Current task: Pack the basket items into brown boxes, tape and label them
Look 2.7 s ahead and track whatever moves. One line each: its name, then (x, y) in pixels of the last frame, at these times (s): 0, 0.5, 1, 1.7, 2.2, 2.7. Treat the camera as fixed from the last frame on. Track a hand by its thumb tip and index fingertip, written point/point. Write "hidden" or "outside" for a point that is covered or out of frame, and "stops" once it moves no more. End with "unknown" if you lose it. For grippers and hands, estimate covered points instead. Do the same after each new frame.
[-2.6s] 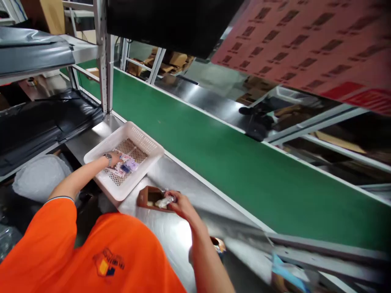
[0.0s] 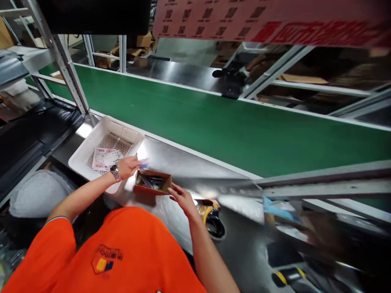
pink printed card: (105, 159) (105, 159) hidden hidden (160, 187) (156, 190)
purple item in clear packet: (142, 164) (159, 183) (159, 183) (159, 183) hidden hidden
right hand: (167, 188)/(167, 184) (167, 189)/(166, 184) (167, 188)/(166, 183) (166, 186)/(166, 181) (168, 200)/(168, 196) (155, 187)/(159, 184)

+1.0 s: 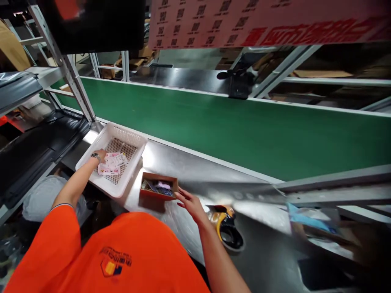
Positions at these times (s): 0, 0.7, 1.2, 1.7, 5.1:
small brown cardboard box: (159, 187) (158, 186) (161, 193) (159, 192) (172, 210)
right hand: (173, 192)/(173, 187) (172, 190)/(172, 185) (175, 205)/(175, 201) (160, 191)/(165, 188) unknown

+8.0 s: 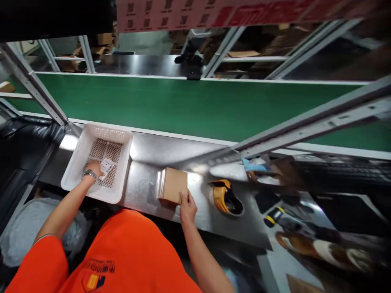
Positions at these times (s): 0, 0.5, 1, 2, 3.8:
white shipping label: hidden hidden (147, 173) (261, 292) hidden
right hand: (184, 194)/(187, 191) (185, 191)/(185, 188) (185, 192)/(183, 189) outside outside

